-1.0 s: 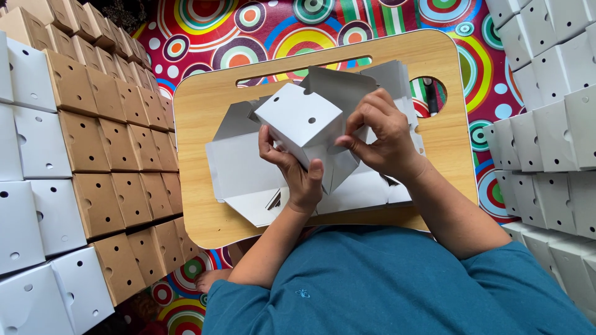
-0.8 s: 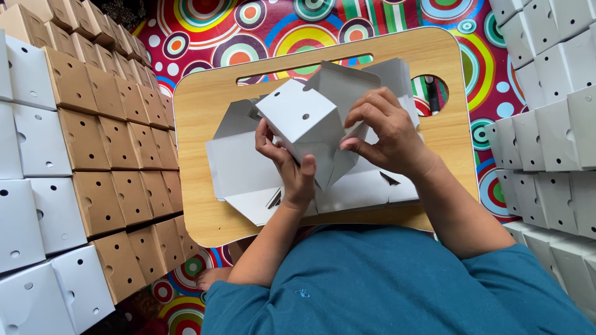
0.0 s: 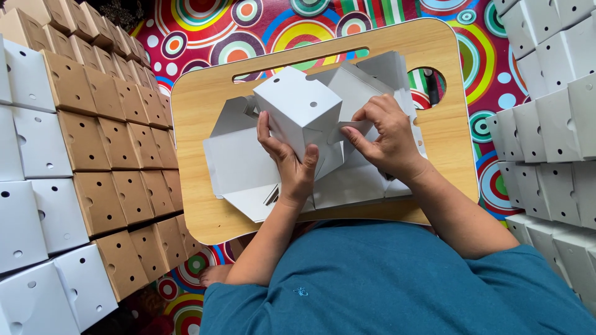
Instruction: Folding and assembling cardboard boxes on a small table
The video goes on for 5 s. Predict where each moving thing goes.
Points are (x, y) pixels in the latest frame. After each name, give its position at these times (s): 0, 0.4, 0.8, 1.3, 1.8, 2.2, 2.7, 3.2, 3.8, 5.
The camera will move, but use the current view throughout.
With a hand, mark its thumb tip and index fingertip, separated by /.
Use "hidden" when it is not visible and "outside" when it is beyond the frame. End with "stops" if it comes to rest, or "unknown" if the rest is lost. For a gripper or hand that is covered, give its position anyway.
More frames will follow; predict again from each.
white cardboard box with holes: (317, 119) (318, 118) (314, 121) (318, 119) (318, 120) (313, 118) (302, 143) (324, 142) (339, 144) (334, 142)
left hand: (316, 148)/(264, 113) (311, 144)/(267, 110) (318, 129)/(318, 98) (323, 122)/(319, 109) (331, 137)/(322, 116) (332, 149)/(324, 116) (307, 152)/(260, 126) (361, 192)/(306, 132) (358, 192)/(319, 140) (335, 169)/(301, 115)
right hand: (343, 124)/(354, 125) (343, 128)/(352, 130) (340, 128)/(350, 128) (338, 135)/(346, 133) (335, 138)/(343, 136) (347, 140)/(362, 97) (335, 162)/(327, 124) (340, 156)/(334, 130) (380, 137)/(351, 141) (365, 149)/(354, 115)

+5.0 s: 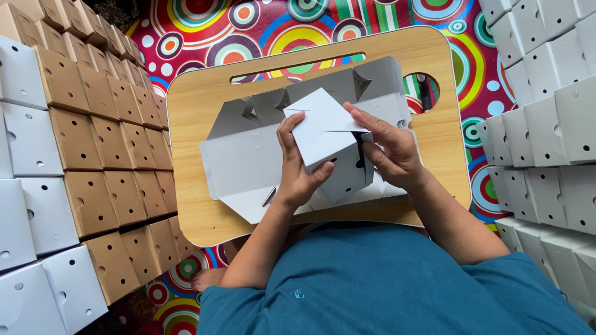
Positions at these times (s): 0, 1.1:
white cardboard box with holes: (332, 141) (318, 139)
left hand: (332, 167)/(299, 114) (303, 137)/(282, 98)
right hand: (362, 149)/(352, 114) (357, 157)/(333, 111)

